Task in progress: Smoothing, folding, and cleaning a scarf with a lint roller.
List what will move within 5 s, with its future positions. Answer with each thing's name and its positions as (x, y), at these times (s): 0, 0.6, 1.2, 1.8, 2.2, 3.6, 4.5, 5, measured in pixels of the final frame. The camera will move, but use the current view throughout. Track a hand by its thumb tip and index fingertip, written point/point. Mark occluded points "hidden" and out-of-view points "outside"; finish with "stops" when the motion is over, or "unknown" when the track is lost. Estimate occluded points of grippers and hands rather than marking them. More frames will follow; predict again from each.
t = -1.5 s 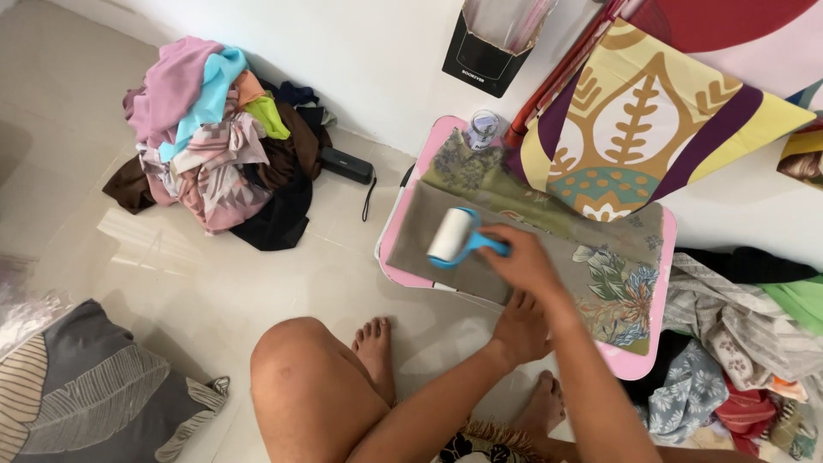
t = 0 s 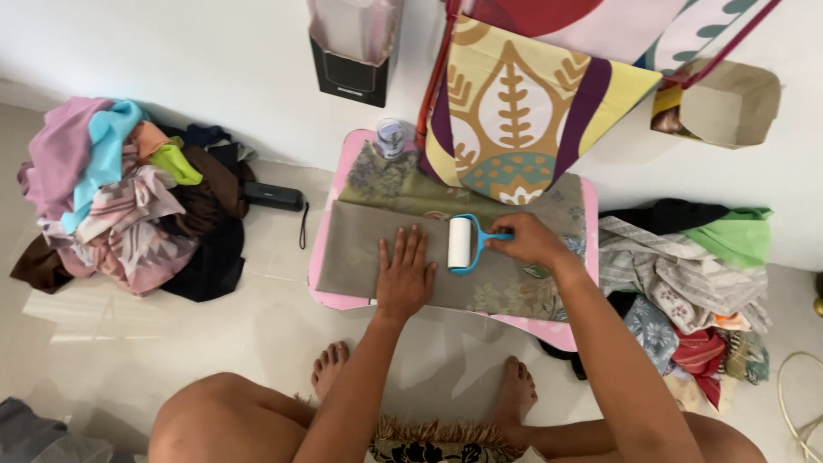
blue lint roller: (471, 242) (547, 252) (583, 288) (445, 242) (340, 228) (345, 272) (535, 251) (503, 270)
left hand: (434, 264)/(424, 235) (432, 264)/(421, 234) (435, 263)/(422, 235) (501, 337)/(492, 278) (494, 332)/(487, 287) (483, 309)/(500, 276) (446, 277)/(430, 246) (447, 276)/(429, 244)
right hand: (490, 246)/(490, 236) (571, 258)/(573, 250) (607, 294)/(612, 287) (461, 251)/(456, 238) (353, 236)/(350, 220) (364, 286)/(360, 269) (558, 253)/(562, 248) (524, 275)/(527, 267)

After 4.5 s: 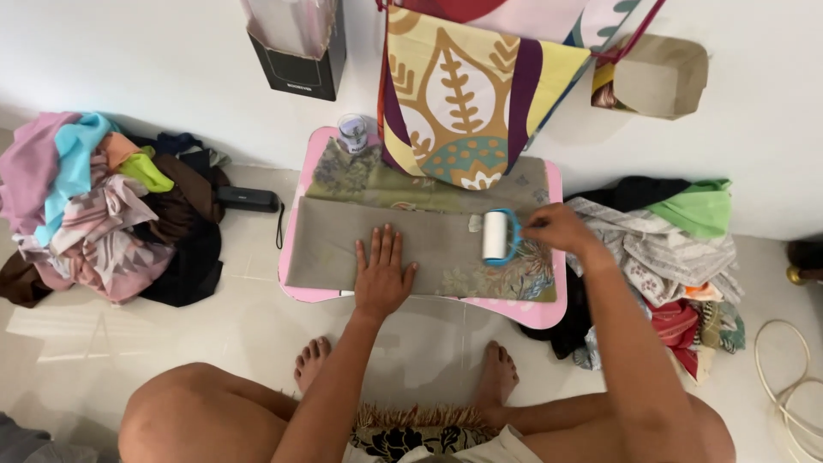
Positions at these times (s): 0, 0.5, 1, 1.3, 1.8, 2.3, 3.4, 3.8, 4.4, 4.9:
blue lint roller: (505, 235) (474, 255) (550, 283) (588, 256) (668, 104) (651, 113) stops
olive floral scarf: (424, 221) (424, 221) (424, 221) (424, 221) (424, 221) (424, 221) (432, 223) (431, 236) stops
left hand: (415, 264)/(398, 235) (415, 263)/(397, 233) (414, 265)/(395, 234) (415, 265)/(396, 235) (413, 266)/(394, 235) (417, 264)/(398, 233) (423, 311)/(408, 253) (408, 319)/(402, 264) (411, 303)/(392, 264) (403, 275)/(387, 247)
right hand: (524, 235)/(528, 230) (490, 257)/(493, 250) (562, 280)/(570, 280) (621, 269)/(616, 255) (669, 146)/(689, 114) (646, 150)/(667, 123) (477, 318)/(483, 263) (482, 332)/(483, 277) (480, 313)/(500, 272) (457, 282)/(463, 252)

